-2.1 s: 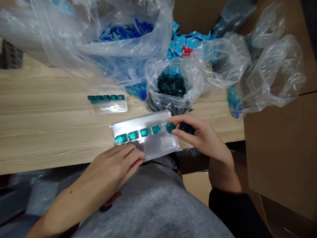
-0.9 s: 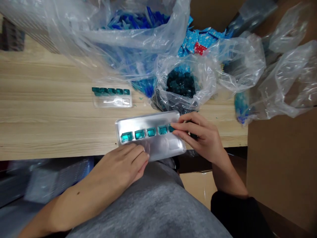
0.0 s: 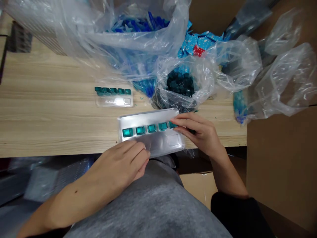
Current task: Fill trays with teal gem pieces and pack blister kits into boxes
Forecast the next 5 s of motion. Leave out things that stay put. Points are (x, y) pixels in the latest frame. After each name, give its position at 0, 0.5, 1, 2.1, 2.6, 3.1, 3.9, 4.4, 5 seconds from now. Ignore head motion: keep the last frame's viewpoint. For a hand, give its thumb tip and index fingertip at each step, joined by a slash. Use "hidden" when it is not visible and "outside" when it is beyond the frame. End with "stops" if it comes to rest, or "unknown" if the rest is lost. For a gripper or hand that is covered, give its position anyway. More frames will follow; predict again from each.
clear blister tray with teal gems: (151, 134) (155, 134) (76, 92) (112, 92) stops
teal gem piece: (173, 124) (175, 121) (109, 84) (126, 90) stops
teal gem piece: hidden hidden hidden (171, 108) (155, 126) (177, 122) (139, 136) (150, 139) (130, 145)
teal gem piece: (198, 133) (203, 135) (213, 124) (173, 128) (174, 133) (171, 134) (166, 138) (171, 145) (169, 144)
left hand: (146, 153)/(143, 162) (142, 162)/(143, 161) (78, 134)/(82, 114) (112, 96)/(119, 95) (153, 131)/(161, 120) (169, 123)/(174, 109) (134, 135)/(148, 129) (144, 140)/(163, 125) (129, 136)/(141, 131)
right hand: (174, 128)/(167, 121) (192, 134)/(183, 128) (213, 120)/(208, 116) (168, 116)/(159, 109) (148, 141)/(147, 126) (130, 137)/(127, 137) (149, 137)/(142, 130) (151, 141)/(138, 138) (145, 149)/(139, 142)

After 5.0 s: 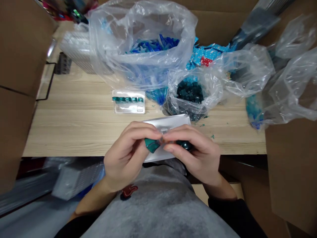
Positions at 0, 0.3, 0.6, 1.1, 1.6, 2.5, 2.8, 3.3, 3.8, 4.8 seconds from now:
teal gem piece: (152, 145) (157, 152) (152, 167) hidden hidden (157, 144) (139, 138) (136, 138) (143, 138) (145, 136)
teal gem piece: (184, 145) (180, 146) (173, 155) (162, 143) (153, 132) (185, 139) (199, 142) (203, 131) (180, 135) (167, 132)
left hand: (150, 138)/(161, 133) (150, 143)/(162, 140) (142, 154)/(154, 157) (120, 145)/(118, 137) (116, 138)/(118, 131) (155, 142)/(160, 140) (153, 137)/(154, 136) (152, 137)/(155, 134) (155, 139)/(164, 128) (162, 139)/(165, 124)
right hand: (164, 149)/(160, 142) (159, 152)/(153, 142) (154, 164)/(150, 160) (147, 140)/(139, 133) (137, 137)/(138, 135) (196, 129)/(192, 138) (193, 123)/(186, 122) (196, 127)/(189, 109) (178, 142)/(185, 110) (170, 137)/(169, 135)

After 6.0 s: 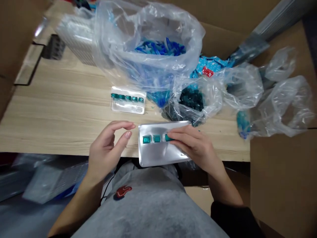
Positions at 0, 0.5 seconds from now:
right hand: (172, 142)/(167, 136) (180, 124)/(175, 117)

